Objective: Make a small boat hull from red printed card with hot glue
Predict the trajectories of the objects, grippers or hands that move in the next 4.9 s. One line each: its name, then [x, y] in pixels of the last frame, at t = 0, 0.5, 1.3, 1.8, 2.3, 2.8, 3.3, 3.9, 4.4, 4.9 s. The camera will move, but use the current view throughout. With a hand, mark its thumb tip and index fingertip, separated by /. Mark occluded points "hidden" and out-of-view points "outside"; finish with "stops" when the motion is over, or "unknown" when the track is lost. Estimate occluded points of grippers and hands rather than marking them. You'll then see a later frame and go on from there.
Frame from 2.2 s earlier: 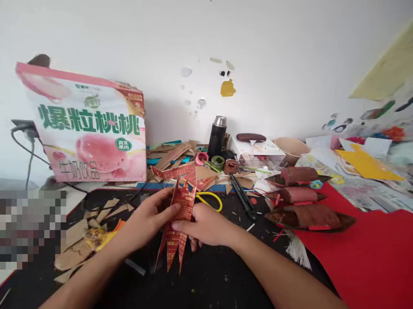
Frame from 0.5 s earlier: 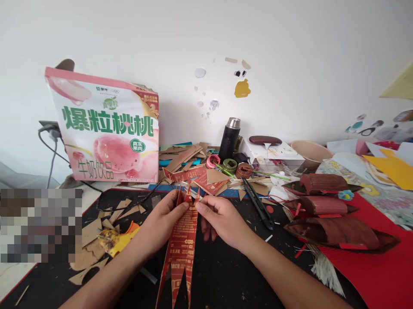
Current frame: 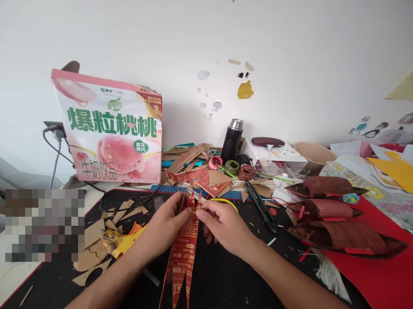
left hand: [196, 206]/[194, 207] [200, 207]/[200, 206] [200, 209]/[200, 201] [197, 209]/[197, 199] [199, 211]/[198, 203] [201, 218]/[198, 213] [196, 211]/[196, 207] [195, 198]/[191, 210] [195, 199]/[190, 210] [197, 205]/[194, 205]
right hand: [195, 211]/[200, 222] [195, 207]/[203, 221] [198, 203]/[203, 216] [201, 200]/[204, 210] [198, 205]/[201, 211] [196, 210]/[203, 215] [197, 206]/[200, 210] [195, 212]/[200, 217] [195, 215]/[200, 220] [198, 206]/[201, 213]

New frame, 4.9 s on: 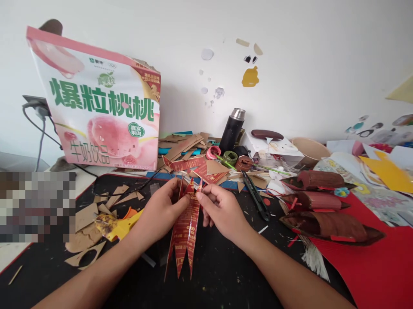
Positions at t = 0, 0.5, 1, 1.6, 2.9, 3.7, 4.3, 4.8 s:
red printed card hull: [184, 227] [182, 231] [179, 235] [177, 242] [180, 244] [154, 200] [126, 187] [127, 190]
left hand: [195, 193]/[191, 193] [197, 188]/[194, 193] [197, 191]/[192, 201] [201, 204]/[193, 210] [198, 204]/[193, 218] [156, 161]/[157, 168] [117, 146]/[125, 149] [118, 149]/[131, 149]
right hand: [196, 193]/[198, 200] [201, 188]/[201, 197] [198, 192]/[203, 200] [196, 199]/[201, 208] [202, 202]/[195, 208] [182, 211]/[189, 221] [154, 233]/[158, 226] [140, 225]/[146, 226]

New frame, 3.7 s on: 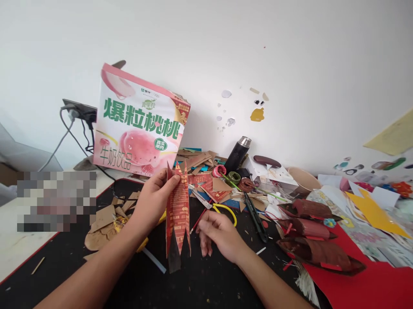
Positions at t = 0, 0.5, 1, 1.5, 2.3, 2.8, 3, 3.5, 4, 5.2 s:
red printed card hull: [178, 209] [158, 195] [160, 197] [152, 195] [175, 220] [189, 231] [193, 232] [191, 218] [184, 222] [200, 223]
yellow hot glue gun: [136, 233] [136, 233] [136, 233] [139, 232] [204, 186] [222, 192] [225, 192] [234, 194] [226, 195] [230, 199]
left hand: [184, 176]/[181, 181] [159, 161]/[160, 162] [161, 163]/[164, 163] [152, 161]/[153, 161] [192, 186]/[190, 183] [207, 202]/[207, 199] [209, 206]/[209, 203] [201, 193]/[198, 195] [197, 192]/[195, 186] [211, 209]/[210, 196]
right hand: [197, 221]/[199, 232] [168, 240]/[170, 234] [153, 231]/[157, 233] [156, 231]/[159, 230] [205, 194]/[204, 206] [213, 195]/[209, 212] [216, 194]/[207, 205] [219, 193]/[209, 197] [214, 197]/[207, 205] [208, 199]/[210, 211]

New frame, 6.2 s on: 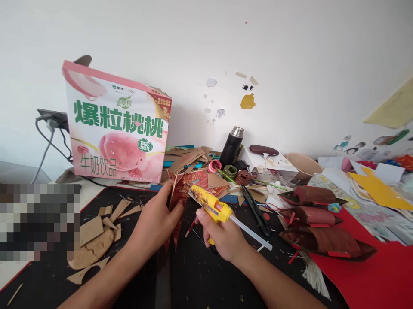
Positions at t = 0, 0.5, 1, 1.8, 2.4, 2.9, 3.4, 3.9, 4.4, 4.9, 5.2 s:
red printed card hull: [177, 210] [178, 209] [168, 207] [186, 238] [188, 259] [165, 207] [181, 231] [181, 237] [180, 230] [162, 204] [168, 205]
yellow hot glue gun: [210, 204] [211, 205] [223, 195] [224, 190] [223, 189] [215, 196] [219, 193] [214, 197] [212, 196] [220, 190] [223, 190]
left hand: [181, 199]/[183, 185] [181, 200]/[183, 184] [180, 189]/[179, 185] [201, 219]/[204, 211] [207, 247]/[198, 250] [176, 184]/[174, 182] [198, 207]/[201, 200] [204, 218]/[206, 215] [199, 209]/[198, 206] [172, 185]/[168, 182] [177, 188]/[176, 182]
right hand: [197, 208]/[199, 225] [197, 209]/[199, 226] [213, 195]/[198, 201] [219, 188]/[199, 194] [218, 186]/[199, 200] [203, 199]/[195, 207] [213, 192]/[196, 207] [207, 197]/[195, 212] [206, 196]/[197, 211] [216, 189]/[203, 202] [215, 190]/[204, 202]

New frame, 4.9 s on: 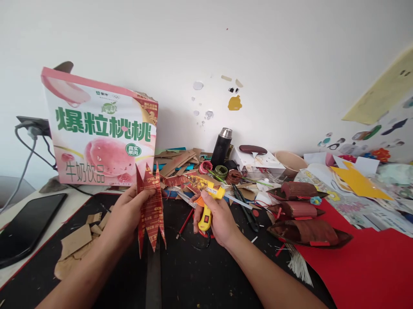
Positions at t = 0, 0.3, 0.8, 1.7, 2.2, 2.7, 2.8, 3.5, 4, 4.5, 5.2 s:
red printed card hull: [150, 208] [157, 209] [161, 210] [163, 208] stops
yellow hot glue gun: [208, 191] [211, 191] [200, 202] [199, 203] [199, 203] [199, 203] [200, 203] [201, 202] stops
left hand: [160, 189]/[157, 186] [166, 191]/[165, 185] [167, 198]/[172, 184] [164, 202]/[169, 184] stops
right hand: [204, 190]/[193, 203] [202, 191]/[193, 203] [191, 205]/[187, 218] [189, 208]/[193, 229] [188, 208]/[194, 232] [189, 208]/[194, 230] [190, 207]/[194, 230] [190, 206]/[195, 227] stops

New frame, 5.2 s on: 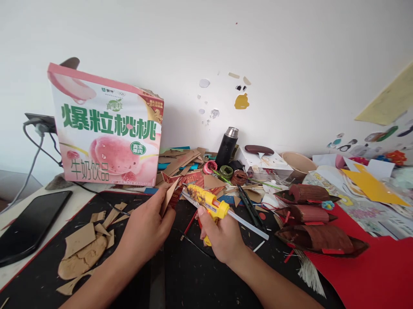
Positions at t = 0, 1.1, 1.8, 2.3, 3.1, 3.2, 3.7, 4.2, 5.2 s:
yellow hot glue gun: [208, 202] [211, 200] [211, 199] [212, 199] [212, 199] [212, 199] [212, 199] [211, 200] [203, 208]
right hand: [197, 206]/[201, 229] [200, 203]/[202, 225] [201, 203]/[204, 225] [201, 203]/[202, 222] [202, 202]/[201, 220] [203, 201]/[201, 220] [202, 203]/[203, 226] [202, 203]/[202, 225] [193, 214]/[198, 230]

